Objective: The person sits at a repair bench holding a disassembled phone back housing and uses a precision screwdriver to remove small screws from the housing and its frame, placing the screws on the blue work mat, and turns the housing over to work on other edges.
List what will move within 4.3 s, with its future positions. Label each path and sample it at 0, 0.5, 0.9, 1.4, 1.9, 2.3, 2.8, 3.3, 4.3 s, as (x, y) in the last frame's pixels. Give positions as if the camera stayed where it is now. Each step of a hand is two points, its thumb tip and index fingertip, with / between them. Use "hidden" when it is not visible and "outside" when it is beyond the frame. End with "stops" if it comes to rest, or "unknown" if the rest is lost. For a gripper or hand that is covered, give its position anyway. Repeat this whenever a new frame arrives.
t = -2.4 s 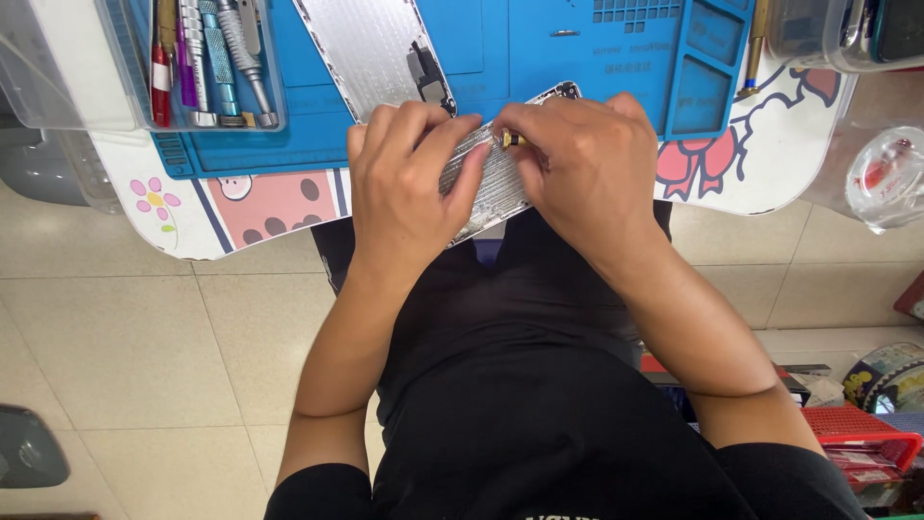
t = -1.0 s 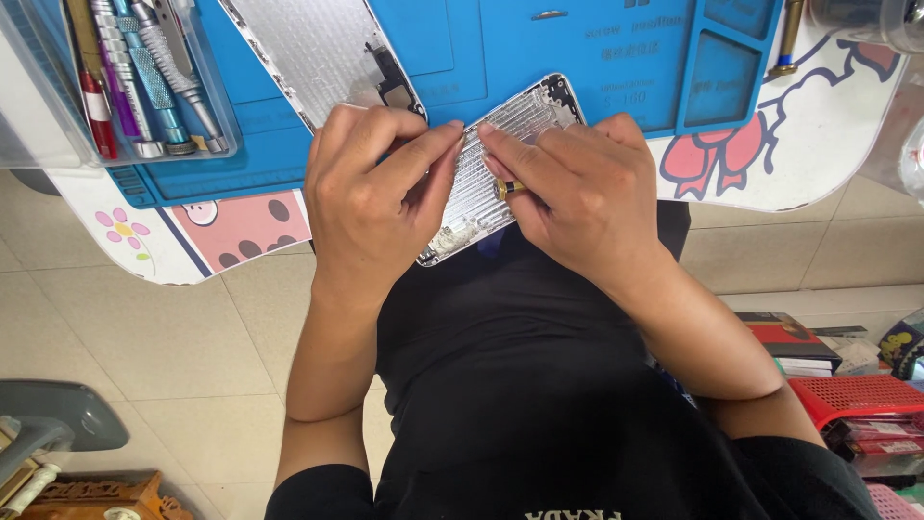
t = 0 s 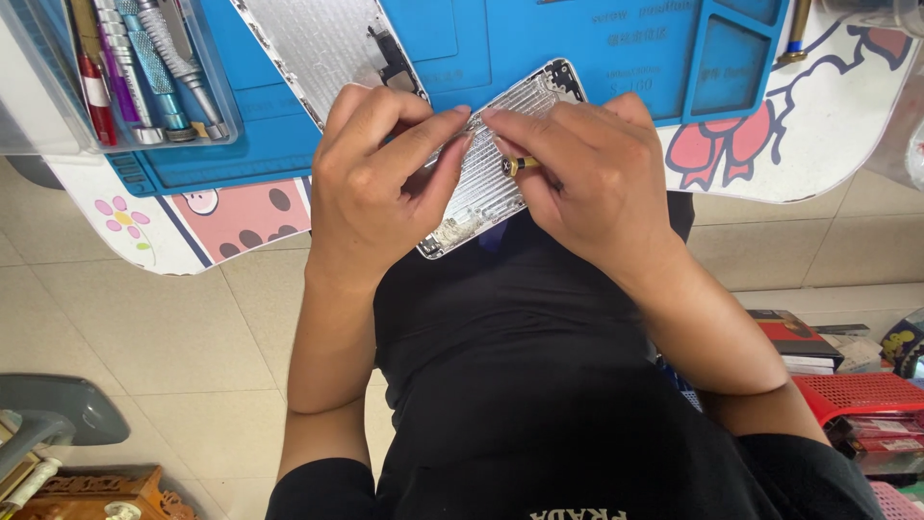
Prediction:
gold precision screwdriver: (523, 165) (537, 140) (551, 122) (547, 119) (545, 117) (541, 118) (543, 116) (541, 117) (511, 143)
right hand: (516, 145)/(490, 122) (508, 132)/(497, 120) (519, 125)/(508, 113) (519, 122)/(511, 110) (522, 121)/(515, 116) (514, 121)/(512, 116) (523, 121)/(515, 116) (524, 121)/(514, 117) (513, 134)/(494, 125)

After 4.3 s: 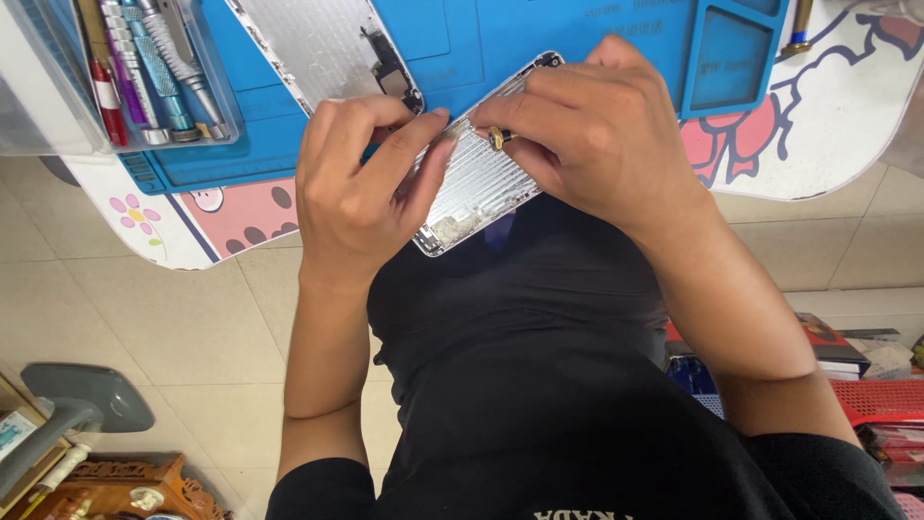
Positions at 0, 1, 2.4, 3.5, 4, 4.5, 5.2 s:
empty silver phone back housing: (481, 159) (510, 229) (538, 305) (529, 313) (538, 325) (543, 327) (544, 333)
gold precision screwdriver: (501, 137) (539, 223) (604, 297) (596, 302) (590, 301) (593, 303) (563, 295)
left hand: (444, 137)/(438, 116) (447, 265)/(486, 256) (526, 257)/(538, 247) (533, 274)/(537, 272) (536, 287)/(539, 285) (532, 288)/(550, 293) (545, 299)/(545, 305)
right hand: (505, 129)/(483, 120) (540, 220)/(516, 206) (590, 299)/(599, 296) (564, 300)/(564, 288) (568, 302)/(564, 294) (568, 305)/(567, 295) (557, 306)/(562, 286)

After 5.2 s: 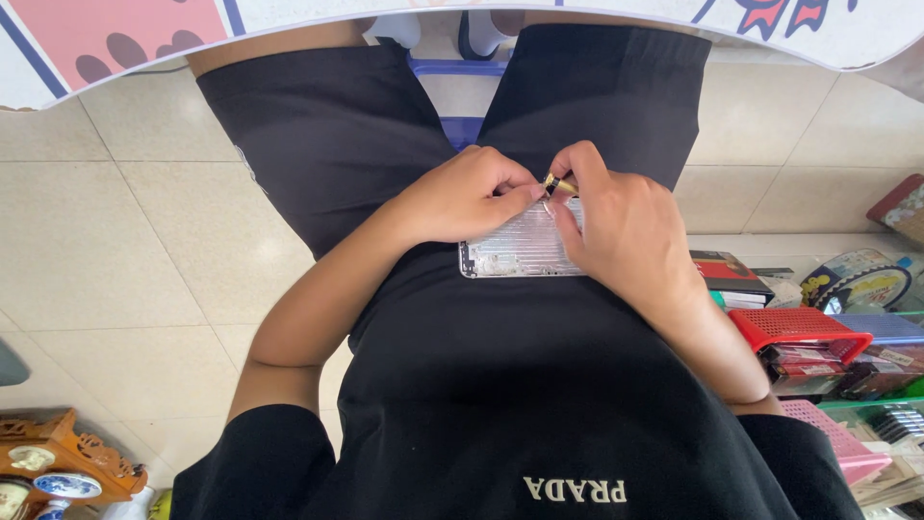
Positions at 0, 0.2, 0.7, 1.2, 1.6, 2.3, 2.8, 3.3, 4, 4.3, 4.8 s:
empty silver phone back housing: (534, 238) (536, 238) (534, 231) (575, 194) (569, 188) (580, 174) (574, 174) (609, 243) (573, 169) (567, 145) (561, 148)
gold precision screwdriver: (563, 186) (561, 185) (570, 172) (657, 248) (572, 261) (572, 249) (572, 247) (660, 228) (865, 185) outside outside
left hand: (537, 196)/(534, 208) (537, 206)/(544, 203) (537, 197)/(544, 194) (546, 158)/(563, 150) (543, 152)/(549, 144) (550, 142)/(558, 131) (548, 139)/(552, 132) (576, 198)/(593, 201) (560, 131)/(575, 137) (544, 107)/(558, 110) (533, 106)/(544, 110)
right hand: (554, 202)/(564, 173) (557, 199)/(566, 173) (566, 194)/(573, 174) (602, 263)/(641, 205) (539, 251)/(577, 167) (538, 245)/(575, 141) (539, 245)/(577, 146) (661, 303)/(731, 159) (829, 143)/(800, 112) outside outside

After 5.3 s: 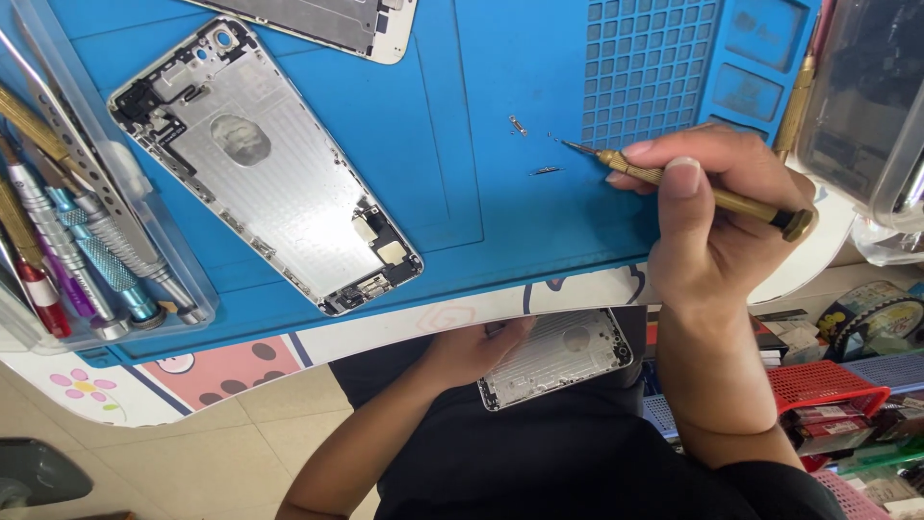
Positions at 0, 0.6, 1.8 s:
gold precision screwdriver: (690, 186) (693, 182) (673, 333)
right hand: (682, 163)/(654, 158) (688, 162)/(650, 157) (638, 332)/(604, 254)

